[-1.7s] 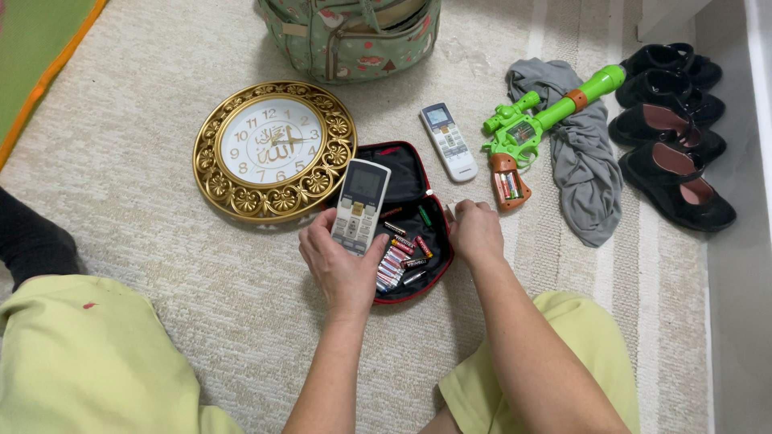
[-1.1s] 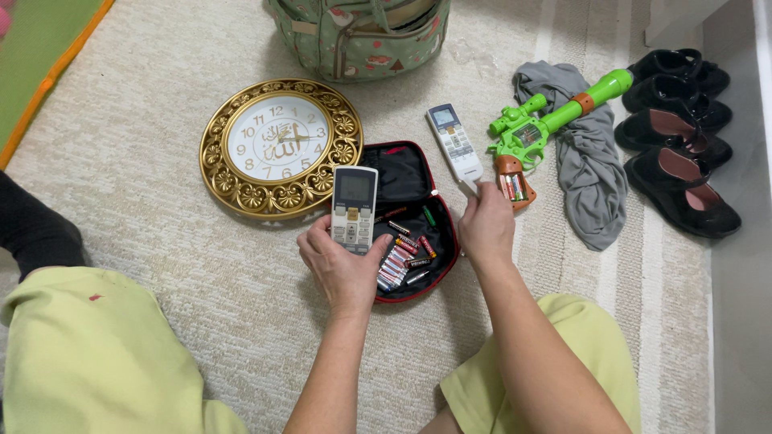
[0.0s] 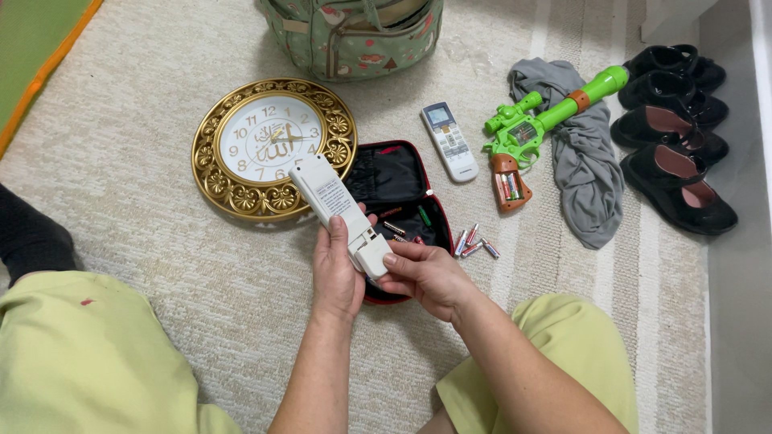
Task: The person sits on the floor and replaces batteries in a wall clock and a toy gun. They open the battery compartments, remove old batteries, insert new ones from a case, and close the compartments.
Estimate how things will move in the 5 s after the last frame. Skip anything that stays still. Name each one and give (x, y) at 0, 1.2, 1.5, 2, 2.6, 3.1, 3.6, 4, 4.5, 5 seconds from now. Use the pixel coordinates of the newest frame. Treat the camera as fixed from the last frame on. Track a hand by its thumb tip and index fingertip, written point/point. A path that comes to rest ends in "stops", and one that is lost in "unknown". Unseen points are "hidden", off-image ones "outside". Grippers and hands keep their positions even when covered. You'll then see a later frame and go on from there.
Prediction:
white remote control with dark display: (340, 215) (348, 214) (340, 212) (344, 210) (304, 174) (298, 145) (296, 142) stops
white remote battery cover: (375, 257) (376, 255) (368, 251) (371, 250) (330, 211) (312, 176) hidden hidden hidden hidden
left hand: (331, 219)/(344, 203) (367, 227)/(360, 209) (358, 225)/(350, 207) (364, 225)/(356, 207) (321, 186)/(313, 175) (308, 155)/(283, 141) (303, 146)/(285, 137) (304, 149)/(280, 146) (303, 150)/(278, 149) (326, 153)/(292, 139)
right hand: (389, 257)/(380, 247) (380, 257)/(387, 243) (367, 278)/(379, 236) (371, 277)/(382, 238) (349, 225)/(365, 191) (332, 205)/(356, 157) (331, 198)/(354, 157) (352, 194)/(364, 159) (444, 174)/(461, 153) (443, 181)/(466, 153)

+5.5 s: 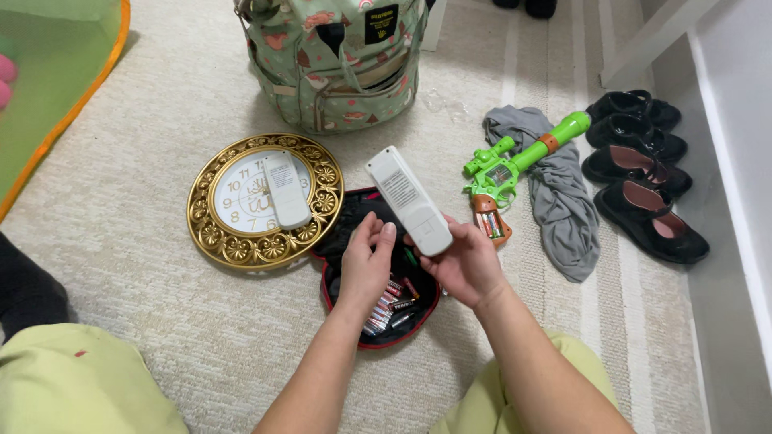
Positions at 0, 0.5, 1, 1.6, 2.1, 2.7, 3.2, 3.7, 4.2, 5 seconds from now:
white remote control with blue-grey display: (409, 200) (400, 243) (395, 249) (391, 248) (414, 251) (423, 245) (417, 244) (406, 242) (407, 239) (413, 246)
white remote battery cover: (429, 235) (421, 280) (423, 291) (517, 268) (518, 275) (519, 285) stops
red and silver battery: hidden hidden hidden (401, 282) (423, 285) (428, 282) hidden hidden hidden hidden
red and silver battery: hidden hidden hidden (406, 290) (428, 292) (433, 290) hidden hidden hidden (427, 286)
left hand: (391, 224)/(373, 212) (395, 249)/(404, 245) (382, 245)/(392, 240) (374, 246)/(390, 237) (417, 268)/(411, 242) (424, 270)/(411, 237) (435, 282)/(419, 247) (428, 284)/(407, 245) (422, 284)/(408, 240) (409, 266)/(400, 249)
right hand: (453, 228)/(424, 212) (416, 266)/(411, 264) (412, 278)/(407, 267) (511, 268)/(516, 252) (499, 249)/(510, 239) (450, 270)/(431, 264) (443, 277)/(425, 267) (434, 280)/(418, 267) (425, 290)/(418, 267) (468, 266)/(482, 251)

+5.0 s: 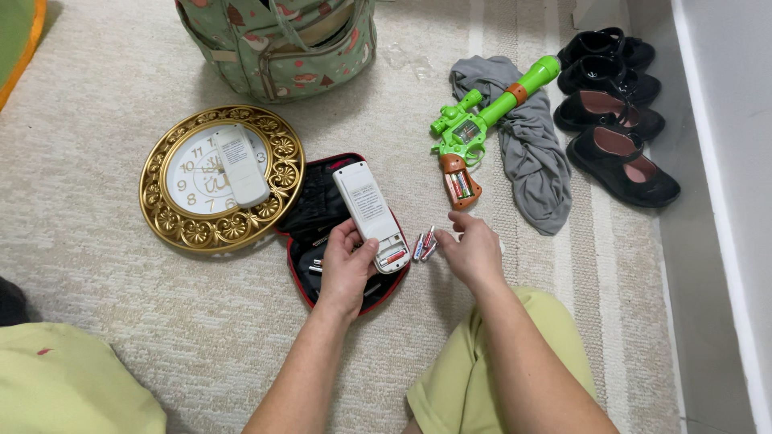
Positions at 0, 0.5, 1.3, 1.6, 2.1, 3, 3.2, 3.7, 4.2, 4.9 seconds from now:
white remote control with blue-grey display: (372, 217) (376, 211) (377, 210) (369, 207) (353, 207) (262, 207) (258, 210) (259, 215) (266, 216) (271, 219)
red and silver battery: (394, 257) (396, 253) (395, 254) (389, 253) hidden hidden hidden (449, 246) stops
left hand: (374, 238)/(364, 221) (382, 241)/(367, 217) (383, 244)/(367, 220) (374, 239)/(359, 216) (364, 231)/(348, 211) (265, 232)/(253, 215) (261, 234)/(248, 214) (259, 238)/(248, 219) (265, 240)/(254, 219) (269, 243)/(259, 223)
right hand: (437, 233)/(451, 217) (392, 264)/(401, 221) (393, 268)/(410, 217) (379, 269)/(403, 214) (388, 241)/(392, 229) (440, 237)/(443, 229) (425, 229)/(427, 223) (367, 265)/(357, 257) (355, 264)/(351, 252) (385, 289)/(374, 284)

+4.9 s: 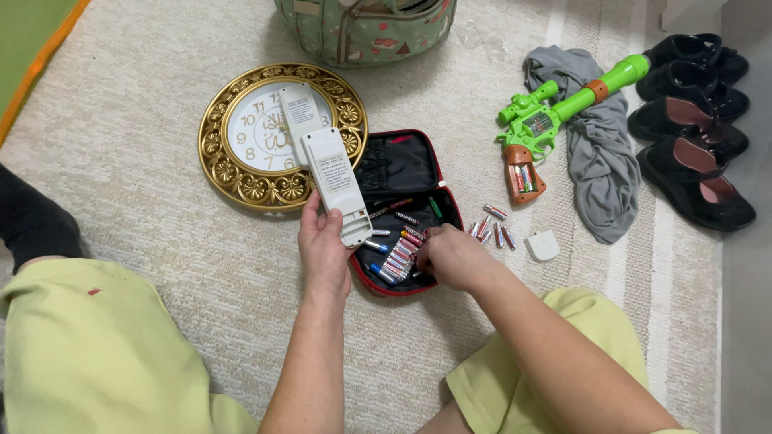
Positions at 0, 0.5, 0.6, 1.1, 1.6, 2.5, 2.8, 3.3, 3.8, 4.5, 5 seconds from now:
white remote control with blue-grey display: (337, 187) (331, 188) (332, 190) (342, 194) (366, 199) (380, 201) (381, 204) (381, 204) (386, 201) (324, 191) (321, 194)
black battery: hidden hidden hidden (423, 239) (420, 227) (399, 236) (396, 238) (394, 239) (392, 240) (345, 226) (341, 229)
left hand: (333, 210)/(322, 189) (329, 210)/(318, 189) (330, 211)/(318, 192) (339, 213)/(331, 194) (364, 218)/(355, 199) (376, 222)/(369, 202) (375, 223)/(368, 204) (373, 222)/(369, 201) (374, 221)/(371, 199) (321, 212)/(313, 191) (316, 212)/(308, 193)
right hand: (434, 273)/(423, 267) (432, 270)/(427, 266) (428, 270)/(424, 261) (426, 243)/(423, 237) (423, 238)/(421, 212) (413, 239)/(410, 207) (411, 239)/(411, 212) (409, 237)/(410, 226) (411, 237)/(414, 232) (460, 206)/(462, 199) (393, 228)/(380, 212)

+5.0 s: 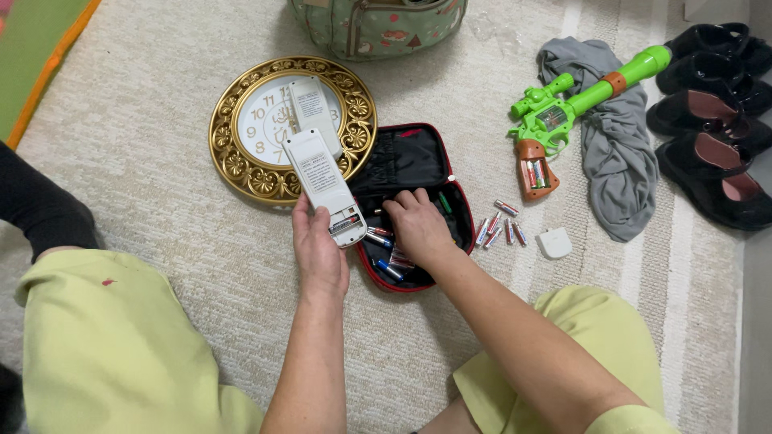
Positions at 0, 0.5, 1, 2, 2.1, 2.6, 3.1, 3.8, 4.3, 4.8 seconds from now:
white remote control with blue-grey display: (324, 187) (329, 187) (347, 186) (377, 185) (378, 185) (395, 173) (399, 178) (391, 185) (406, 194) (416, 195)
white remote battery cover: (554, 244) (554, 244) (554, 244) (554, 244) (554, 244) (554, 244) (554, 244) (554, 244) (554, 244) (530, 236)
black battery: (345, 222) (352, 221) (377, 217) (403, 222) (403, 222) hidden hidden hidden hidden (433, 235)
black and silver battery: (401, 210) (389, 211) (391, 222) (406, 230) (406, 229) hidden hidden hidden hidden (434, 243)
left hand: (319, 205)/(312, 186) (329, 208)/(316, 190) (359, 210)/(340, 194) (381, 216)/(366, 197) (383, 216)/(366, 197) (405, 215)/(402, 188) (408, 215)/(399, 185) (418, 215)/(371, 184) (430, 217)/(419, 197) (426, 210)/(429, 190)
right hand: (397, 221)/(385, 205) (396, 217)/(392, 206) (392, 236)/(396, 205) (391, 240)/(405, 205) (394, 242)/(406, 206) (421, 209)/(405, 192) (431, 203)/(403, 195) (420, 222)/(404, 204) (509, 202)/(508, 192) (522, 233)/(533, 218)

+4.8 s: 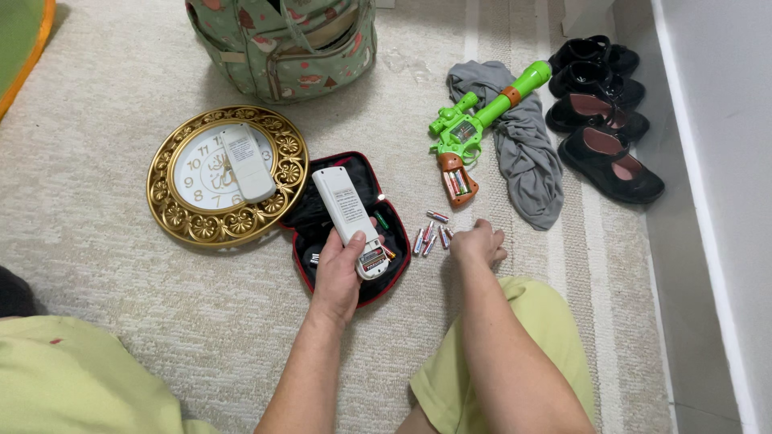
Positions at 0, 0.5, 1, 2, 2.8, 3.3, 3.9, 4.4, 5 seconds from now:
white remote control with blue-grey display: (350, 222) (331, 216) (325, 202) (340, 209) (235, 212) (220, 210) (221, 210) (222, 208) (219, 199)
white remote battery cover: (457, 243) (426, 239) (387, 235) (373, 241) (264, 236) (246, 228) (247, 226) (245, 228) (238, 221)
black battery: (372, 257) (354, 248) (355, 238) hidden hidden hidden hidden hidden hidden
black and silver battery: (375, 264) (357, 257) (359, 245) hidden hidden hidden hidden hidden hidden
left hand: (359, 234)/(363, 215) (336, 226)/(342, 204) (336, 224)/(333, 199) (350, 227)/(353, 204) (234, 220)/(238, 210) (227, 216)/(230, 208) (238, 221)/(238, 207) (235, 233)/(218, 227) (340, 240)/(325, 227)
right hand: (466, 241)/(475, 225) (463, 242)/(477, 228) (376, 251)/(405, 211) (359, 263)/(387, 221) (312, 277)/(328, 232) (253, 252)/(249, 233) (255, 240)/(251, 229) (330, 240)/(331, 220) (445, 198)/(484, 188)

